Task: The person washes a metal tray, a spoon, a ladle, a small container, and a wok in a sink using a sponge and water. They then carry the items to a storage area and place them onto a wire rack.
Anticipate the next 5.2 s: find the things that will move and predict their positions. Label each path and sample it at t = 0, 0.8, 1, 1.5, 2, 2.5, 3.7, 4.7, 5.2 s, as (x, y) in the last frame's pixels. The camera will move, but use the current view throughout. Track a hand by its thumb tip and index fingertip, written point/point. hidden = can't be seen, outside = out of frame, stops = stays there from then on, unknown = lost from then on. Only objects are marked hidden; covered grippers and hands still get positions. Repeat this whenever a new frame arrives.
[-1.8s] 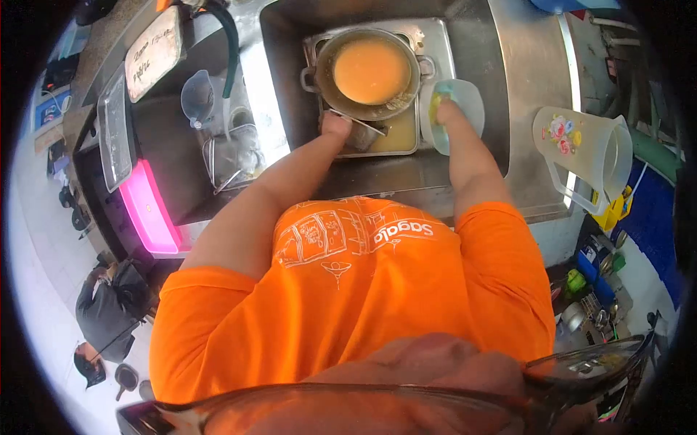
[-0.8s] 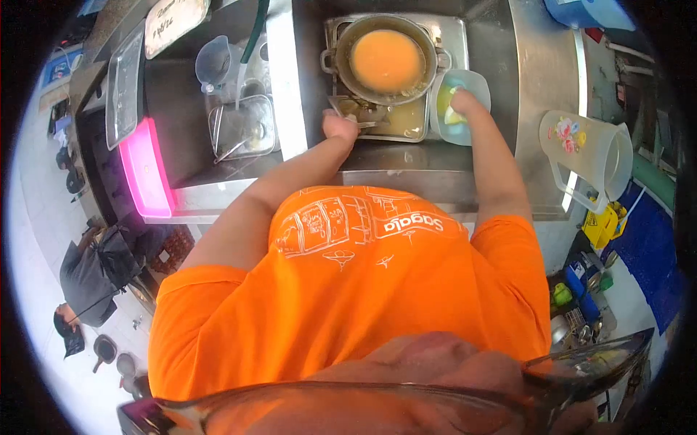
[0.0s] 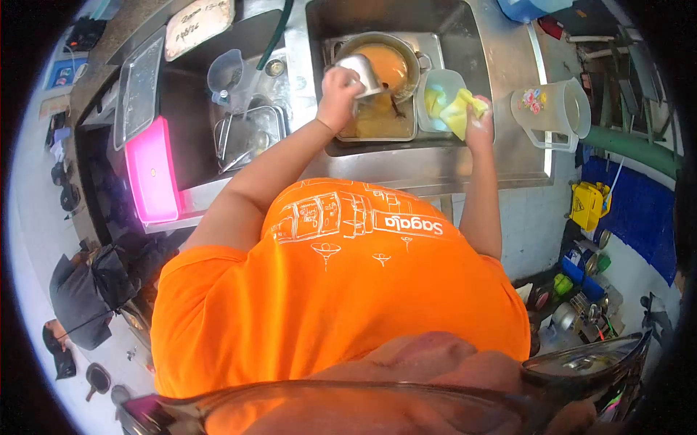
small rectangular steel container: (360, 76) (261, 91) (273, 86) (267, 86) (275, 84) (265, 90) (239, 96) (213, 92) (200, 144)
yellow sponge: (462, 112) (441, 125) (441, 137) (441, 147) (430, 133) (444, 98) hidden (204, 142) (206, 152)
left hand: (354, 96)/(362, 88) (242, 98)/(242, 98) (252, 85)/(252, 86) (262, 81)/(265, 76) (254, 93)/(251, 90) (251, 93)/(251, 87) (223, 112)/(218, 96) (203, 104)/(200, 83) (193, 140)/(208, 118)
right hand: (470, 106)/(475, 98) (450, 118)/(460, 108) (453, 127)/(460, 119) (451, 136)/(459, 129) (439, 123)/(447, 114) (445, 98)/(451, 92) (211, 102)/(208, 105) (196, 155)/(206, 139) (212, 170)/(221, 151)

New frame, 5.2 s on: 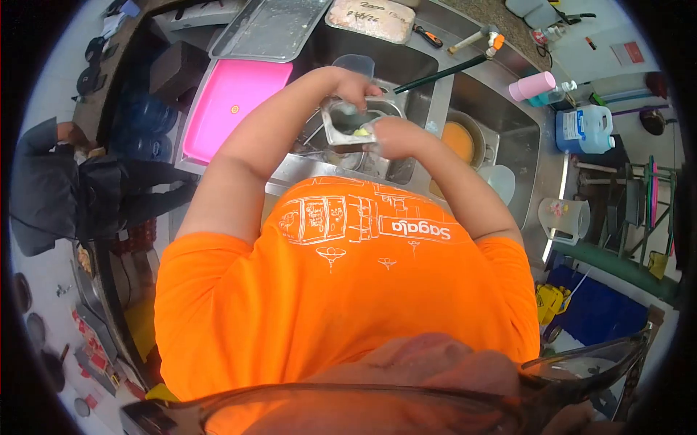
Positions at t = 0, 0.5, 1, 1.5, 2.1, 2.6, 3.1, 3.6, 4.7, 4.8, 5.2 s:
small rectangular steel container: (359, 121) (397, 101) (400, 108) (386, 114) (380, 87) (381, 99) (359, 111) (349, 132) (303, 123) stops
yellow sponge: (363, 132) (403, 109) (445, 87) (395, 88) (426, 95) (415, 97) (388, 102) (468, 160) (461, 175) (465, 174) (493, 174)
long-handled metal spoon: (441, 183) (441, 183) (441, 183) (441, 183) (441, 183) (441, 183) (441, 183) (441, 183) (428, 171) (429, 169) (426, 174)
left hand: (362, 113)/(381, 106) (371, 54)/(382, 68) (370, 79)/(371, 84) (367, 93)/(366, 97) (342, 88)/(350, 83) (345, 91)/(359, 92) (332, 95)/(345, 102) (353, 147)/(352, 145) (423, 181)/(423, 177) stops
right hand: (365, 151)/(372, 140) (475, 86)/(405, 72) (441, 85)/(437, 83) (397, 90)/(398, 88) (408, 107)/(419, 94) (421, 90)/(408, 85) (387, 117)/(392, 102) (476, 156)/(471, 154) (466, 173)/(465, 173) (469, 174)/(468, 175) (502, 177)/(506, 172)

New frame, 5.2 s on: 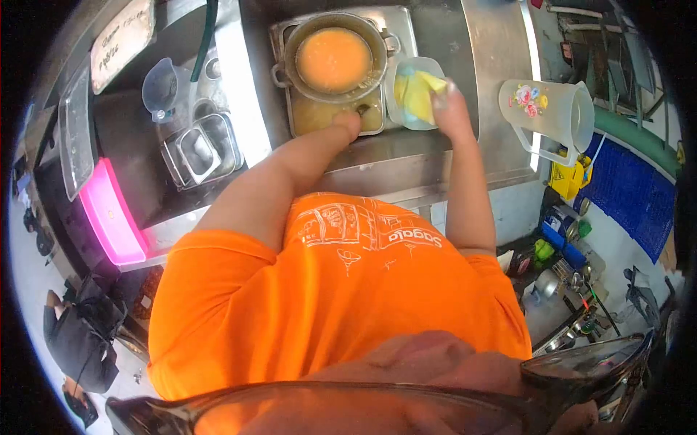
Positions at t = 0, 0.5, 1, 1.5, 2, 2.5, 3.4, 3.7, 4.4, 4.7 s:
yellow sponge: (420, 95) (352, 110) (321, 140) (261, 159) (238, 142) (246, 145) (218, 163) (202, 149) (407, 163) (438, 118)
long-handled metal spoon: (357, 112) (327, 131) (266, 198) (229, 176) (226, 170) (211, 190) (176, 218) (192, 183) (174, 141) hidden
left hand: (353, 124)/(352, 123) (317, 141)/(325, 127) (255, 188)/(269, 173) (236, 172)/(248, 170) (241, 164)/(255, 163) (220, 183)/(230, 175) (184, 208)/(189, 196) (205, 179)/(216, 177) (195, 141)/(195, 137) (279, 102)/(281, 96)
right hand: (433, 95)/(439, 84) (359, 105)/(362, 90) (307, 138)/(305, 138) (266, 134)/(240, 143) (245, 158)/(243, 144) (245, 150)/(249, 144) (205, 163)/(209, 151) (197, 157)/(204, 143) (417, 145)/(412, 134) (437, 108)/(438, 106)

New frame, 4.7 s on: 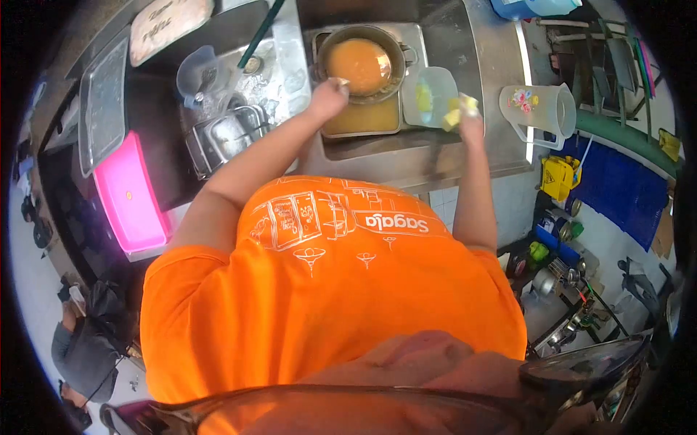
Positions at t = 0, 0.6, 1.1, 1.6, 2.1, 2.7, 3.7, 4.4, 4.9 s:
yellow sponge: (458, 111) (413, 96) (411, 97) (414, 100) (412, 99) (411, 100) hidden hidden hidden
two-handled metal wok: (360, 65) (360, 67) (368, 57) (359, 70) (359, 71) (370, 62) (246, 121) (191, 166) (223, 122)
green faucet hose: (262, 29) (262, 29) (262, 29) (262, 29) (262, 29) (262, 29) (262, 29) (273, 16) (274, 18)
left hand: (337, 89)/(337, 84) (326, 98)/(322, 99) (329, 77)/(328, 74) (338, 112)/(339, 112) (343, 107)/(342, 104) (356, 98)/(347, 86) (217, 186)/(198, 145) (193, 180)/(179, 168) (221, 141)/(196, 133)
right hand: (459, 103)/(458, 103) (414, 91)/(412, 93) (413, 93)/(412, 95) (414, 92)/(413, 94) (413, 91)/(412, 94) (410, 97)/(411, 98) (404, 63)/(396, 57) (243, 44)/(244, 46) (246, 54)/(247, 60)

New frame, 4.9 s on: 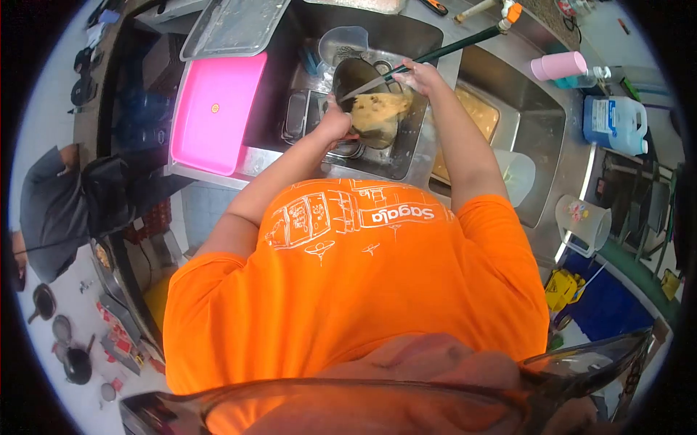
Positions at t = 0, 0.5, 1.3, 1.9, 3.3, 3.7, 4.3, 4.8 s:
yellow sponge: hidden hidden (511, 175) (511, 175) hidden (484, 128) (344, 99) (379, 96)
two-handled metal wok: (368, 103) (369, 95) (381, 97) (379, 95) (394, 91) (388, 92) (366, 90) (367, 103)
left hand: (353, 117)/(328, 95) (348, 114)/(334, 85) (354, 117)/(343, 87) (352, 115)/(342, 81) (366, 117)/(353, 88) (360, 116)/(348, 88) (343, 120)/(332, 88) (343, 126)/(332, 93)
right hand: (402, 60)/(398, 65) (405, 67)/(403, 71) (407, 65)/(404, 70) (409, 67)/(406, 72) (492, 169)/(493, 170) (482, 137)/(482, 128) (349, 103)/(352, 96) (371, 108)/(371, 105)

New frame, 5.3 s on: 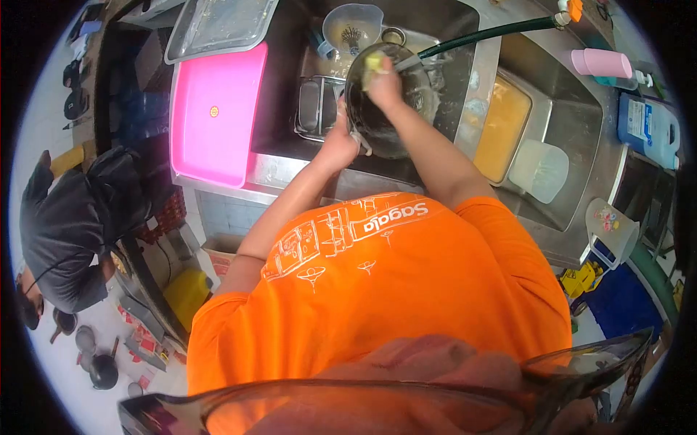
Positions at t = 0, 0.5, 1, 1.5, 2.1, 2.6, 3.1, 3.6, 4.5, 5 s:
yellow sponge: (375, 65) (380, 63) (376, 58) (378, 61) (326, 82) (341, 75) (539, 180) (539, 180) hidden hidden
two-handled metal wok: (389, 100) (370, 91) (362, 94) (366, 100) (365, 104) (375, 108) (361, 120) (389, 100) (384, 93) (374, 90)
left hand: (359, 131)/(343, 95) (338, 135)/(321, 88) (331, 139)/(312, 96) (338, 145)/(317, 104) (328, 151)/(306, 111) (336, 165)/(311, 117) (327, 158)/(304, 117) (344, 129)/(349, 100) (343, 121)/(344, 96) (333, 100)/(335, 68)
right hand: (374, 77)/(377, 67) (381, 76)/(380, 64) (377, 72)/(372, 61) (377, 75)/(380, 64) (326, 84)/(329, 74) (342, 78)/(343, 76) (510, 133)/(517, 128) (430, 83)/(423, 82) (383, 60)/(385, 58) (412, 57)/(418, 44)

